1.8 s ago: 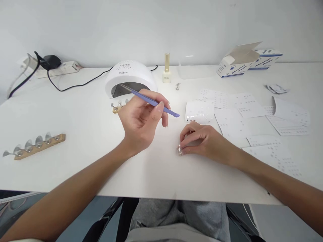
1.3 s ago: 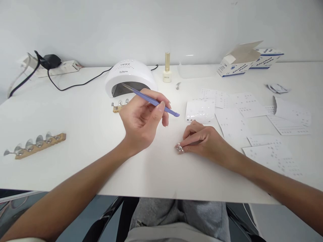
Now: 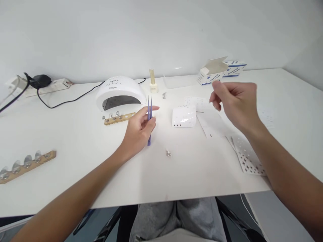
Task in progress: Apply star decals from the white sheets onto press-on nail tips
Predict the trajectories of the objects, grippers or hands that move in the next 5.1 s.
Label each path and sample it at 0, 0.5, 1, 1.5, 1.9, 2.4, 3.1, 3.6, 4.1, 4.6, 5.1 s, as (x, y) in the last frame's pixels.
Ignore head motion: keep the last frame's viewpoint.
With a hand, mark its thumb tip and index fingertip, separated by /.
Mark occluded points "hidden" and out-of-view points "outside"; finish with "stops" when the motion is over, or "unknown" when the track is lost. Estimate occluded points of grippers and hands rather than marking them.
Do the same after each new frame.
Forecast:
purple tweezers: (150, 119) (152, 123) (154, 123) (154, 121) (151, 121) (153, 126) (157, 134) (158, 135) (158, 135) (158, 135) (154, 130)
white star decal sheet: (211, 124) (211, 124) (211, 124) (208, 120) (209, 79) (177, 116) stops
left hand: (156, 118)/(159, 109) (160, 121)/(162, 114) (161, 122)/(163, 116) (159, 122)/(163, 116) (159, 117)/(163, 120) (160, 123)/(155, 133) (163, 131)/(154, 139) (163, 132)/(154, 139) (164, 132)/(155, 139) (164, 131)/(156, 139) (162, 127)/(160, 136)
right hand: (216, 81)/(214, 104) outside/(309, 75) (238, 134)/(243, 128) (202, 122)/(210, 112) (210, 88)/(210, 80) (174, 121)/(177, 119) (174, 121)/(177, 123) (174, 121)/(175, 123) (174, 121)/(176, 123) (173, 122)/(176, 124) (175, 120)/(177, 123)

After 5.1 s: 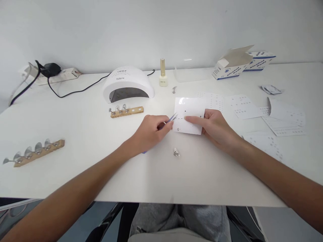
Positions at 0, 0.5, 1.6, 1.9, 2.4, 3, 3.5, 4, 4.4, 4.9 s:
left hand: (172, 123)/(168, 133) (171, 122)/(169, 126) (171, 126)/(167, 132) (170, 126)/(167, 133) (170, 126)/(168, 132) (172, 124)/(169, 131) (169, 123)/(168, 128) (171, 124)/(169, 130) (172, 125)/(170, 129) (172, 121)/(175, 119)
right hand: (186, 116)/(188, 121) (185, 119)/(189, 120) (185, 120)/(197, 125) (184, 121)/(201, 125) (184, 121)/(202, 125) (184, 120)/(195, 125) (185, 119)/(190, 124) (184, 120)/(195, 125) (184, 119)/(192, 124) (185, 117)/(194, 122)

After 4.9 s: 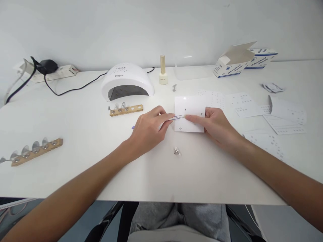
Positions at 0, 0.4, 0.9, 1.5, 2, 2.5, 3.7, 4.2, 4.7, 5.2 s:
purple tweezers: (161, 122) (162, 122) (162, 123) (162, 122) (160, 119) (159, 114) (160, 121) (160, 124) stops
nail tip on silver stand: (177, 152) (177, 152) (177, 152) (177, 152) (177, 152) (177, 152) (183, 119) stops
white star decal sheet: (190, 114) (191, 113) (190, 114) (190, 114) (182, 110) stops
left hand: (172, 119)/(175, 118) (170, 120)/(175, 119) (170, 120)/(174, 120) (169, 119)/(174, 120) (168, 117)/(170, 118) (167, 113)/(167, 114) (172, 118)/(169, 121) (173, 121)/(170, 125) stops
right hand: (186, 115)/(195, 121) (186, 115)/(190, 119) (186, 115)/(191, 120) (186, 115)/(194, 121) (203, 100)/(213, 107) (185, 151)/(177, 144) (184, 121)/(183, 121) stops

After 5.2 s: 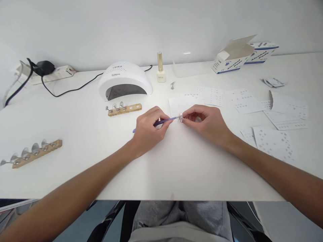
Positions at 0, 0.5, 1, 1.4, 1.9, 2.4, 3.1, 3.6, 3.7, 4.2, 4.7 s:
purple tweezers: (158, 122) (159, 122) (159, 122) (158, 122) (159, 122) (159, 122) (159, 122) (159, 123) (159, 123) (158, 122) (152, 102)
left hand: (170, 120)/(168, 124) (170, 119)/(167, 124) (170, 120)/(167, 125) (170, 119)/(167, 124) (171, 119)/(167, 124) (172, 119)/(167, 124) (170, 119)/(167, 124) (171, 120)/(167, 124) (170, 120)/(167, 124) (170, 119)/(167, 123) (160, 98)/(162, 98)

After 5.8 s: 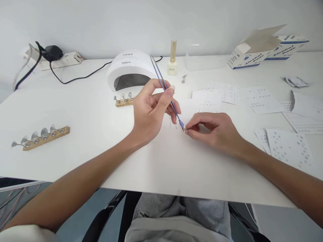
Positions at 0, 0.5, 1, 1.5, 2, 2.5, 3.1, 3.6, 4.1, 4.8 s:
purple tweezers: (168, 93) (168, 94) (166, 88) (159, 85) (168, 105) (170, 111) (156, 72) (162, 90) (165, 92) (166, 93)
nail tip on silver stand: (184, 129) (184, 129) (184, 128) (185, 128) (188, 126) (190, 123) (188, 124) (186, 131) stops
left hand: (178, 88)/(172, 92) (179, 91)/(175, 92) (179, 90)/(174, 93) (172, 84)/(166, 87) (173, 105)/(172, 112) (175, 110)/(177, 107) (174, 84)/(163, 88) (189, 105)/(174, 108) (189, 107)/(174, 108) (188, 108)/(176, 110)
right hand: (188, 131)/(189, 132) (187, 130)/(188, 132) (187, 129)/(188, 131) (186, 129)/(188, 129) (189, 128)/(189, 127) (191, 125)/(192, 123) (190, 129)/(194, 129) (188, 133)/(193, 133) stops

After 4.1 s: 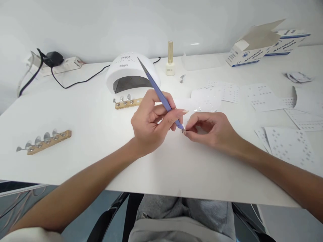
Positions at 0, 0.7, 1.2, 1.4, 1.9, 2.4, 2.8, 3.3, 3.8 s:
purple tweezers: (160, 94) (162, 95) (161, 96) (160, 95) (173, 117) (176, 118) (178, 117) (178, 117) hidden
nail tip on silver stand: (184, 132) (183, 131) (183, 131) (183, 131) (190, 124) (190, 118) (193, 111) (146, 92) (129, 99)
left hand: (185, 108)/(171, 109) (184, 109)/(173, 111) (182, 112)/(177, 112) (181, 109)/(174, 110) (175, 118)/(173, 116) (178, 119)/(174, 117) (175, 122)/(172, 122) (173, 124)/(171, 126) (163, 126)/(172, 128)
right hand: (186, 134)/(189, 134) (185, 133)/(190, 133) (185, 134)/(189, 133) (184, 133)/(189, 132) (190, 126)/(190, 123) (189, 123)/(191, 119) (189, 114)/(194, 109) (144, 95)/(150, 92) (127, 102)/(132, 102)

